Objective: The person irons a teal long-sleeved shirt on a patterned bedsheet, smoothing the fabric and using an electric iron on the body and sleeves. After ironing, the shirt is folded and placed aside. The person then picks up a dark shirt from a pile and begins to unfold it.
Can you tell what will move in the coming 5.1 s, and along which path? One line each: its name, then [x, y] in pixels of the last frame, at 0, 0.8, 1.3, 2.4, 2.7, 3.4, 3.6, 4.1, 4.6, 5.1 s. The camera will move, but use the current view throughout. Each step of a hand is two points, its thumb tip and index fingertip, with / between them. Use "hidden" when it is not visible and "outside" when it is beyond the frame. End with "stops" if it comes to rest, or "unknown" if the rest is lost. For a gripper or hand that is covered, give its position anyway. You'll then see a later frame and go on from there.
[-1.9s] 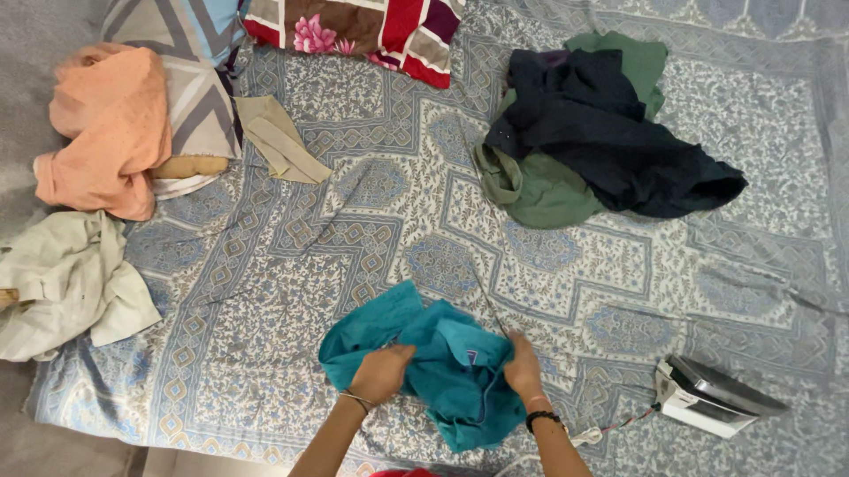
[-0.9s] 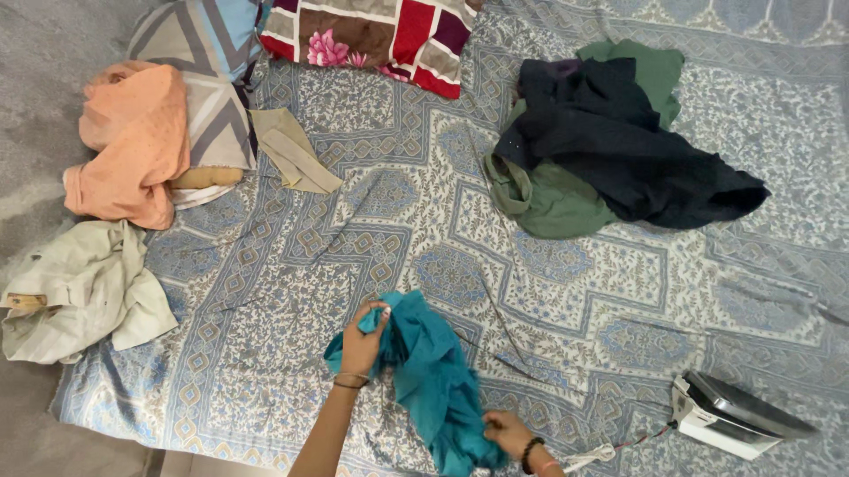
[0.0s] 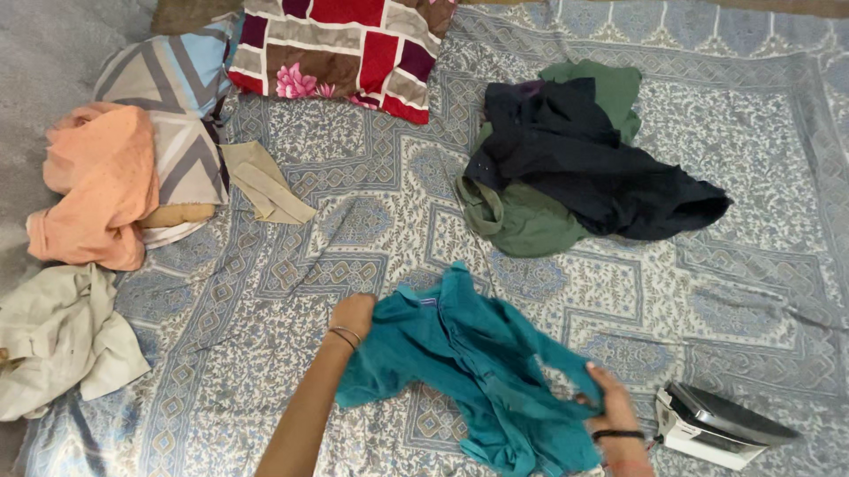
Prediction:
teal long-sleeved shirt: [471, 364] [488, 300] [498, 314] [491, 346] [488, 353] [470, 361] [469, 355] [476, 352] stops
left hand: [366, 306]/[372, 305] [325, 326]/[314, 322] [494, 438]/[483, 411] [436, 460]/[416, 417] [423, 432]/[405, 392] [333, 460]/[334, 448] [349, 452]/[353, 427] [364, 426]/[364, 428] [377, 474]/[361, 446] [345, 466]/[345, 452]
right hand: [591, 366]/[588, 371] [505, 379]/[537, 357] [540, 400]/[554, 385] outside/[550, 456] outside outside outside [467, 473]/[475, 452] [455, 463]/[460, 467] [462, 471]/[476, 465]

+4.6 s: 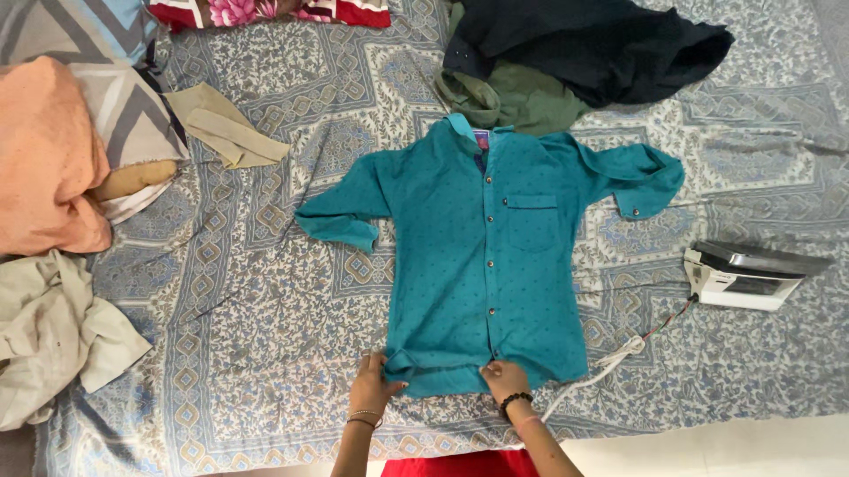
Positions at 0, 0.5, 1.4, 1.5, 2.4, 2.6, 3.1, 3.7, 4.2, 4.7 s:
teal long-sleeved shirt: [487, 254] [487, 248] [482, 251] [484, 253] [485, 258] [492, 264] [487, 264] [487, 264] [487, 264] [476, 241]
left hand: [405, 383]/[385, 360] [372, 381]/[370, 369] [384, 375]/[376, 373] [382, 377]/[376, 375] [376, 372]/[373, 376] [376, 377]/[376, 381] [463, 404]/[468, 378] [472, 403]/[480, 387] [509, 351]/[508, 335] [572, 218]/[561, 210]
right hand: [480, 363]/[485, 366] [489, 367]/[502, 360] [553, 375]/[552, 357] [575, 373]/[585, 347] [591, 382]/[599, 370] [603, 388]/[609, 376] [517, 392]/[521, 375] [517, 376]/[518, 366] [585, 317]/[596, 306] [648, 199]/[676, 193]

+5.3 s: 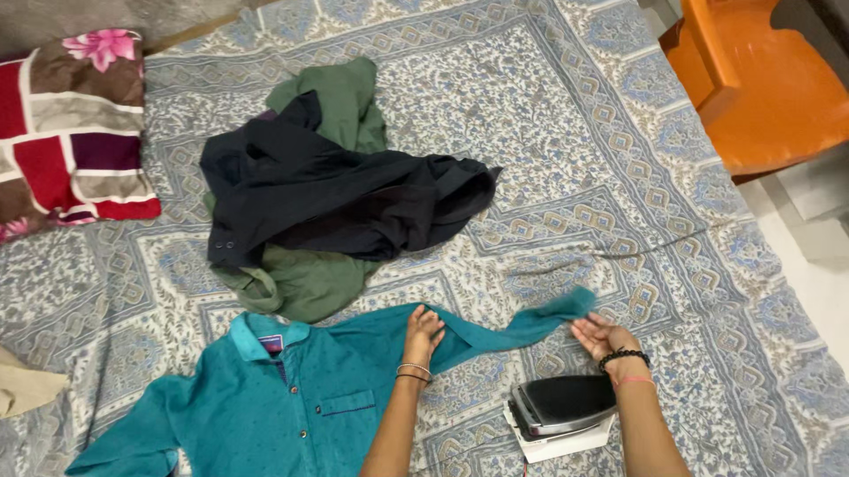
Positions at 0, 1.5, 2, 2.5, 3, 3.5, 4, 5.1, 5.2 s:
teal long-sleeved shirt: [305, 413] [350, 362] [340, 379] [284, 438] [302, 420] [282, 400] [264, 417] [185, 428] [166, 419]
left hand: [434, 315]/[424, 303] [505, 295]/[506, 287] [494, 333]/[491, 314] [342, 361]/[323, 333] [241, 336]/[235, 329] [230, 323]/[230, 314] [94, 424]/[44, 447] outside outside
right hand: [589, 315]/[586, 306] [620, 291]/[614, 287] [596, 299]/[610, 288] [428, 332]/[436, 313] [319, 329]/[328, 315] [317, 299]/[317, 297] [268, 348]/[259, 337] [119, 472]/[110, 445] outside/[92, 448]

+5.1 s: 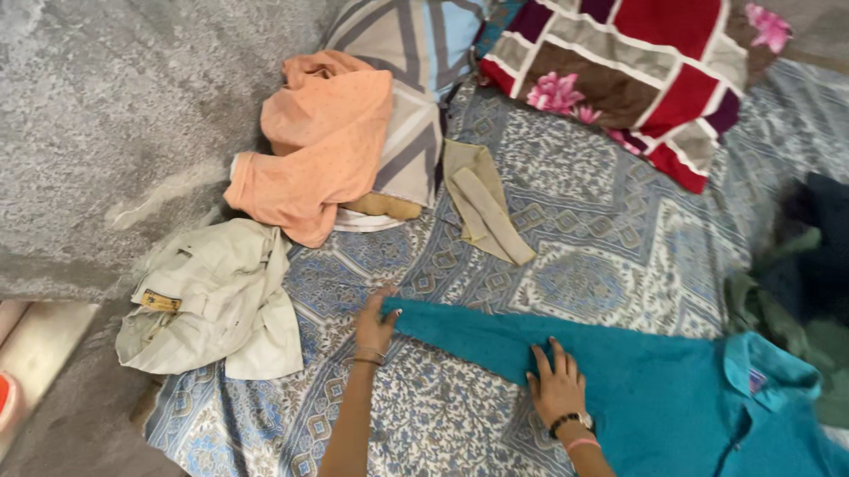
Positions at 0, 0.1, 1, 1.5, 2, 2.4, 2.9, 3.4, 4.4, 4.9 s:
teal long-sleeved shirt: [677, 424] [671, 404] [679, 435] outside outside outside outside outside outside [661, 460]
left hand: [399, 310]/[393, 287] [389, 318]/[410, 296] [374, 314]/[379, 283] [381, 324]/[376, 289] outside outside outside outside [768, 452]/[750, 414] [780, 375]/[736, 373]
right hand: [531, 372]/[537, 345] [526, 370]/[533, 339] [571, 321]/[567, 313] [607, 328]/[619, 305] outside outside outside outside outside outside

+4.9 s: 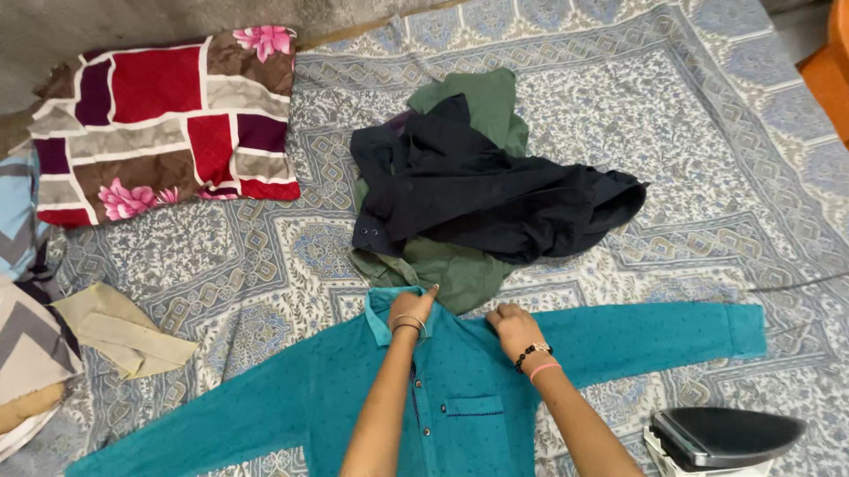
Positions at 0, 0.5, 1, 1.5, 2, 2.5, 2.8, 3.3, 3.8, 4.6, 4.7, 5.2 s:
teal long-sleeved shirt: [422, 411] [425, 417] [433, 435] [433, 435] [444, 433] [443, 442] [440, 454] outside stops
white electric iron: [719, 443] [719, 443] [719, 443] [719, 443] [719, 443] [719, 443] [719, 443] [719, 443] [719, 443] [705, 437] [701, 438] outside
left hand: [435, 288]/[420, 304] [424, 295]/[420, 297] [397, 341]/[394, 321] outside outside outside outside outside outside outside/[706, 471] outside/[701, 472] outside
right hand: [500, 323]/[493, 317] [497, 308]/[500, 300] [455, 411]/[447, 378] outside outside outside outside outside outside outside outside outside

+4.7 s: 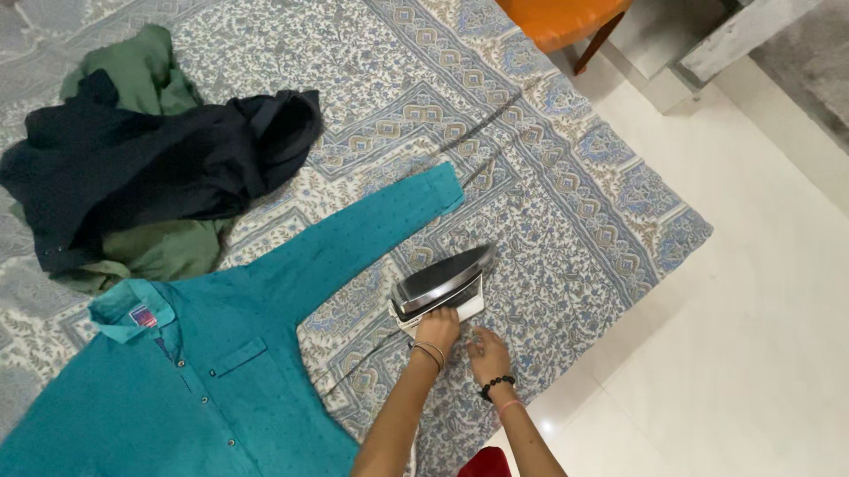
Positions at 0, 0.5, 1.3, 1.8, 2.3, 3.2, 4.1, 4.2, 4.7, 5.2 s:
teal long-sleeved shirt: [199, 408] [199, 408] [199, 408] [199, 408] [199, 408] [199, 408] [234, 400] [231, 399] [236, 401] [196, 440]
white electric iron: [442, 288] [414, 320] [309, 469] outside outside [261, 465] outside outside outside outside
left hand: [453, 319]/[449, 312] [439, 361]/[430, 340] outside/[281, 475] outside outside outside outside outside outside outside
right hand: [470, 343]/[477, 328] [438, 335]/[442, 338] [321, 473]/[344, 453] outside outside [272, 451]/[295, 438] outside outside outside outside/[219, 465]

